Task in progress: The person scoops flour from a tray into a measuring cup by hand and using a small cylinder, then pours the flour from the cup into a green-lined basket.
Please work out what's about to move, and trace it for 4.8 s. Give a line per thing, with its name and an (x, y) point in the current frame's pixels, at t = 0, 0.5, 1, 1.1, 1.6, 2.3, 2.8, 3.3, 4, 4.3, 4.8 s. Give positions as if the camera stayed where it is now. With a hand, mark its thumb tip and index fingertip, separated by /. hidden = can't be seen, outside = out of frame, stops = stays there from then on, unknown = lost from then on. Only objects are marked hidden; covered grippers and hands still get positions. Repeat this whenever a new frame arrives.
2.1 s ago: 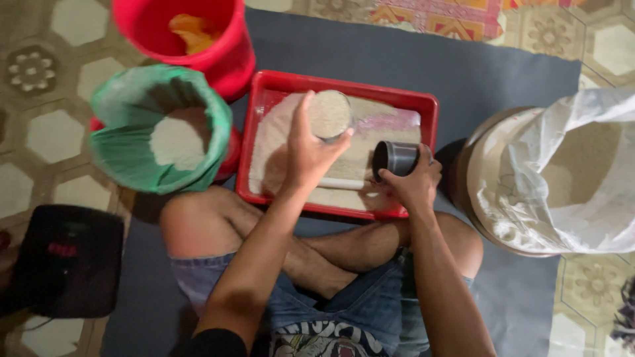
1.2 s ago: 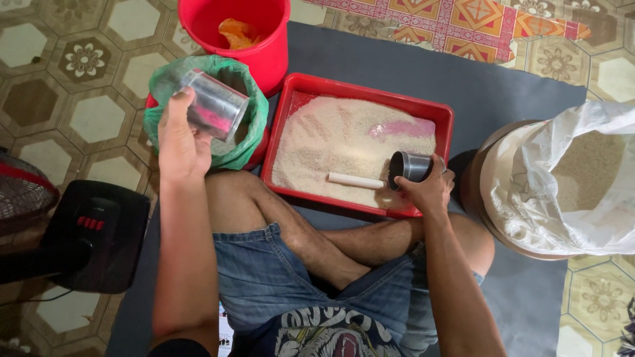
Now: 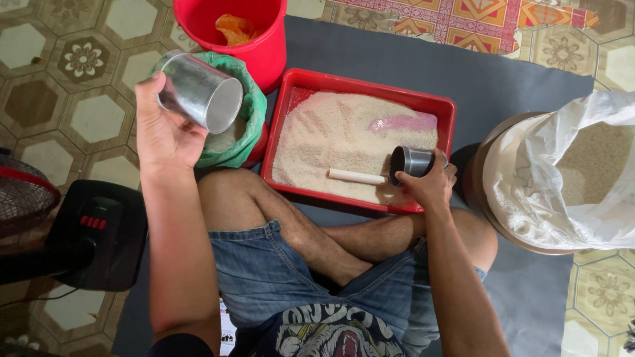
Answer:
small shiny steel measuring cup: (198, 92) (197, 99) (215, 92) (235, 92) (326, 135) (339, 139) (359, 144) (314, 149) (319, 141) (303, 156) (327, 143)
larger dark metal cup: (413, 166) (412, 165) (422, 155) (427, 148) (424, 141) (377, 145) (401, 145) (414, 140) (407, 137) (403, 119) (361, 140)
left hand: (159, 67)/(173, 75) (161, 79)/(170, 89) (204, 75)/(184, 74) (229, 71)/(202, 68) (331, 128)/(306, 130) (350, 165)/(324, 122) (375, 158)/(340, 137) (332, 165)/(297, 137) (343, 154)/(299, 136) (325, 168)/(280, 152) (352, 154)/(306, 139)
right hand: (395, 176)/(436, 150) (395, 175)/(437, 150) (399, 168)/(445, 141) (400, 163)/(448, 135) (398, 158)/(442, 130) (354, 165)/(392, 135) (378, 160)/(421, 134) (390, 158)/(430, 132) (398, 144)/(429, 132) (380, 138)/(419, 109) (351, 160)/(376, 129)

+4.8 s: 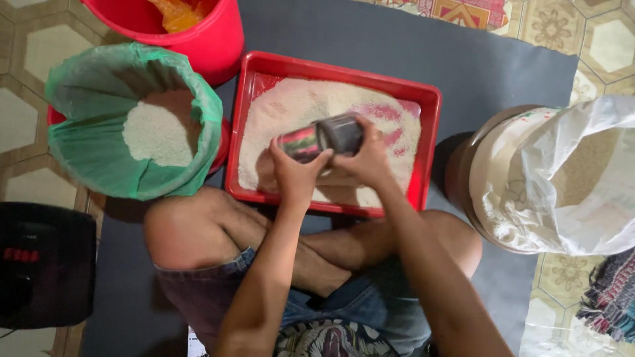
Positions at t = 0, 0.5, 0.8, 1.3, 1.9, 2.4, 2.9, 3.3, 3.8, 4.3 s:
small shiny steel measuring cup: (301, 144) (359, 124) (370, 134) stops
larger dark metal cup: (340, 134) (423, 140) (423, 135) (425, 127) (420, 127) (424, 121) (424, 114) (426, 109) (424, 107) (417, 103)
short white tube: (335, 180) (335, 180) (335, 180) (351, 181) (340, 173) (345, 172) (329, 150) (311, 142) (297, 151) (296, 152)
left hand: (330, 154)/(276, 135) (359, 147)/(359, 148) (357, 167)/(354, 166) (330, 186)/(333, 176) (326, 181)/(326, 168) (335, 178)/(328, 167) (332, 160)/(323, 149) (316, 153)/(308, 144) (303, 154)/(299, 156) (292, 157)/(287, 153)
right hand: (329, 159)/(356, 120) (418, 155)/(456, 147) (411, 151)/(461, 138) (398, 150)/(463, 127) (391, 154)/(454, 123) (393, 151)/(456, 117) (392, 146)/(455, 108) (393, 143)/(458, 101) (392, 142)/(455, 98) (390, 143)/(444, 95)

